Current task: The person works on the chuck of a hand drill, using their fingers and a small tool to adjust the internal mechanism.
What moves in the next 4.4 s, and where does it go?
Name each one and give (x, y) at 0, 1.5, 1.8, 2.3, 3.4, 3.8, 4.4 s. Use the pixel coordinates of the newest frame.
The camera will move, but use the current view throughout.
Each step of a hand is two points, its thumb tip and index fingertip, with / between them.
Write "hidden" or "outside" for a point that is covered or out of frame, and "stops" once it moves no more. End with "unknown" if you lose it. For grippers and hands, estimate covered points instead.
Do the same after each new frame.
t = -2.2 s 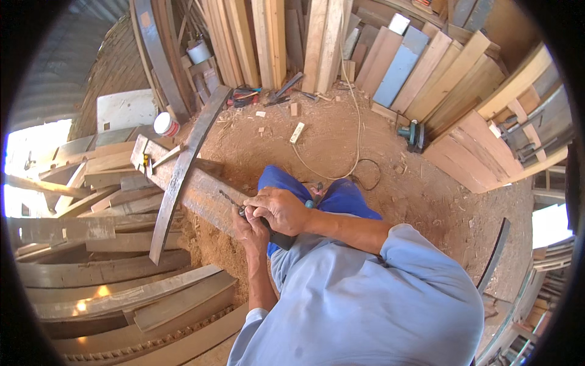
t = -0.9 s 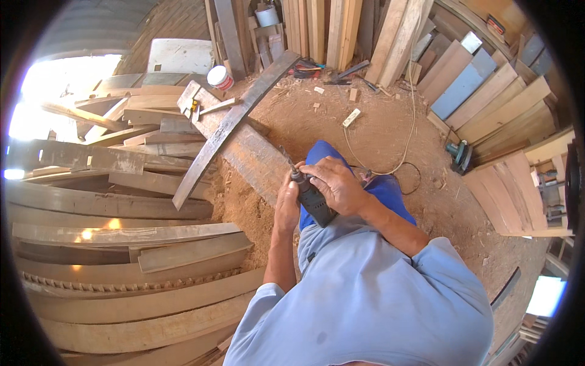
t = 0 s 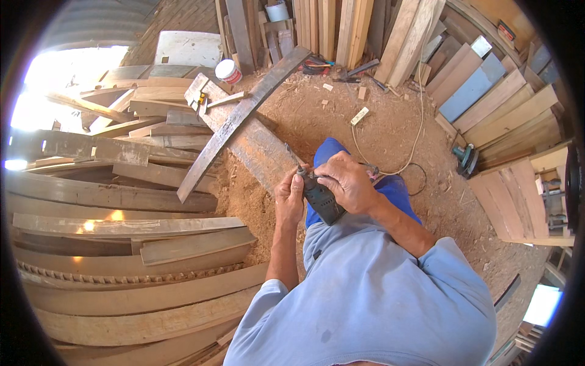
teal electric drill: (321, 199) (337, 202) (334, 201) (325, 197) (325, 199) (327, 198) (336, 203)
left hand: (298, 176)/(306, 167) (332, 171)/(323, 170) (327, 167)/(319, 166) (311, 179)/(305, 165) (302, 176)/(307, 170) (307, 177)/(309, 172) (331, 163)/(323, 164)
right hand: (322, 181)/(319, 173) (335, 168)/(328, 168) (330, 166)/(323, 161) (332, 173)/(329, 161) (328, 181)/(320, 171) (331, 177)/(326, 169) (333, 163)/(327, 157)

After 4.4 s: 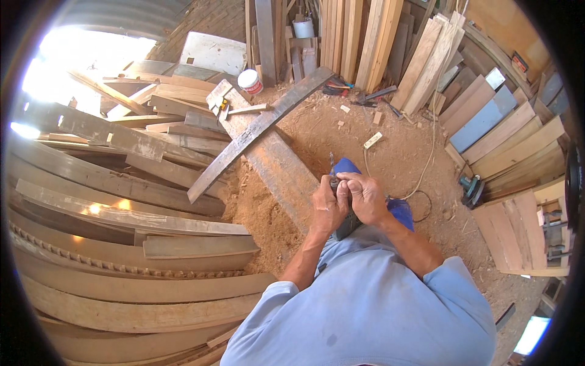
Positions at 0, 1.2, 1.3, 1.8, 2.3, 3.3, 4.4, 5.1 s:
teal electric drill: (346, 220) (339, 213) (339, 215) (335, 214) (338, 220) (338, 226) (334, 217) (344, 222)
small metal chuck key tool: hidden (345, 185) (341, 186) (337, 190) (335, 191) (333, 193) (331, 194) hidden
left hand: (345, 182)/(337, 182) (328, 196)/(327, 181) (330, 199)/(327, 185) (315, 190)/(322, 185) (324, 190)/(320, 184) (335, 194)/(326, 195) (313, 192)/(320, 188) (340, 189)/(333, 184)
right hand: (346, 181)/(341, 176) (349, 188)/(347, 176) (346, 191)/(344, 180) (337, 194)/(336, 186) (333, 196)/(326, 187) (334, 194)/(331, 188) (336, 200)/(335, 192) (342, 194)/(338, 185)

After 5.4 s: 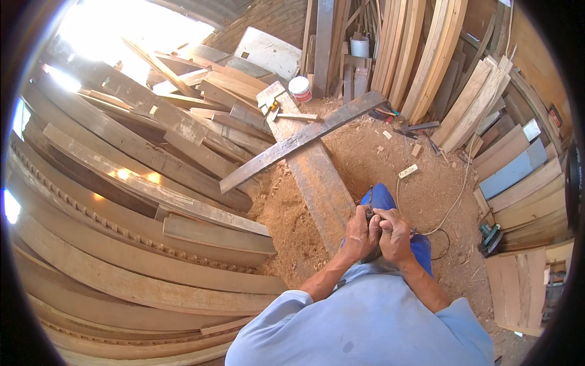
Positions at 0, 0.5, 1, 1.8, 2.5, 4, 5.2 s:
teal electric drill: (373, 247) (371, 241) (366, 237) (366, 241) (366, 250) (396, 225) (404, 154)
small metal chuck key tool: hidden hidden (373, 212) (367, 211) hidden hidden (484, 193)
left hand: (376, 216)/(370, 209) (371, 209)/(366, 200) (362, 214)/(356, 199) (362, 210)/(362, 205) (369, 212)/(361, 213) (396, 200)/(392, 202) (402, 135)/(401, 140)
right hand: (381, 219)/(377, 212) (377, 211)/(374, 202) (375, 218)/(375, 206) (373, 220)/(370, 207) (374, 219)/(371, 212) (429, 301)/(429, 301) (484, 192)/(482, 191)

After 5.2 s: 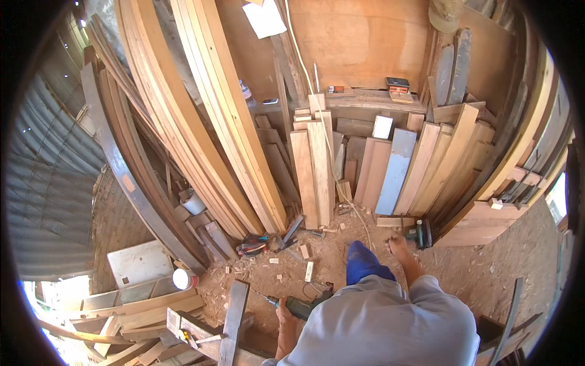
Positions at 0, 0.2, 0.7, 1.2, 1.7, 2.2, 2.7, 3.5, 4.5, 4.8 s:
teal electric drill: (300, 308) (303, 293) hidden hidden hidden hidden hidden (316, 224) outside outside
small metal chuck key tool: (388, 242) (384, 203) (357, 117) (332, 96) (328, 96) hidden hidden hidden hidden hidden
left hand: (284, 297)/(288, 299) (288, 282)/(291, 284) unknown
right hand: (387, 241)/(385, 243) (385, 199)/(384, 203) (358, 117)/(359, 116) (333, 94)/(335, 91) (330, 96)/(329, 95) (332, 91)/(333, 91) (328, 99)/(329, 96) (348, 204)/(341, 197) (310, 269)/(312, 267) (292, 304)/(295, 306)

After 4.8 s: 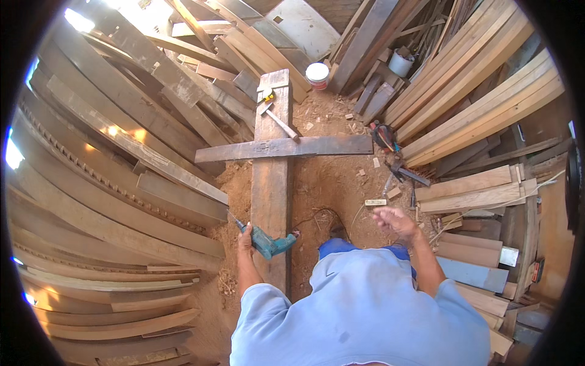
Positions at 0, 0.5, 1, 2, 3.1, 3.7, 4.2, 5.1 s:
teal electric drill: (265, 243) (277, 245) (297, 230) (336, 234) (249, 210) (288, 223) (261, 241) (266, 232)
black drill power cord: (324, 210) hidden hidden (367, 246) (368, 224) (395, 208) (413, 229) (405, 216)
left hand: (248, 222)/(251, 226) (261, 225)/(255, 226) (279, 211)/(289, 214) (316, 215)/(343, 204) (219, 198)/(234, 186) (275, 202)/(285, 191) (269, 220)/(265, 213) (273, 204)/(255, 199)

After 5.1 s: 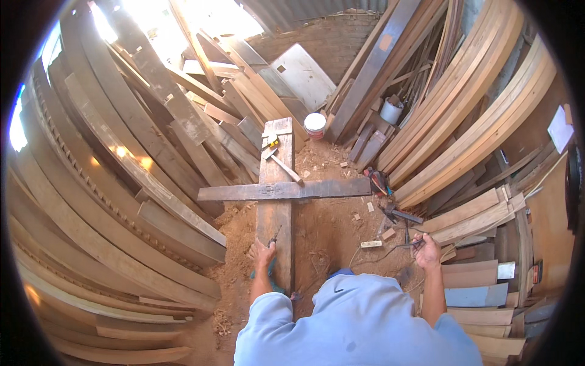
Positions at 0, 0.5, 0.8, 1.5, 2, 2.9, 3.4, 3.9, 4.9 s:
black drill power cord: (402, 247) (406, 251) (391, 269) (412, 247) (409, 250) (404, 262) (402, 268) (405, 258) (387, 254)
left hand: (274, 246)/(257, 241) (402, 256)/(401, 250) (354, 278)/(356, 273) (412, 238)/(411, 255) (411, 235)/(410, 240) (366, 254)/(364, 256) (356, 259)/(352, 255) (361, 260)/(353, 261) (348, 278)/(344, 279)
right hand: (426, 233)/(422, 237) (414, 237)/(404, 241) (447, 245)/(440, 246) (413, 251)/(406, 255) (410, 265)/(406, 268) (399, 271)/(397, 274) (401, 272)/(402, 273) (416, 254)/(416, 254) (389, 274)/(398, 274)

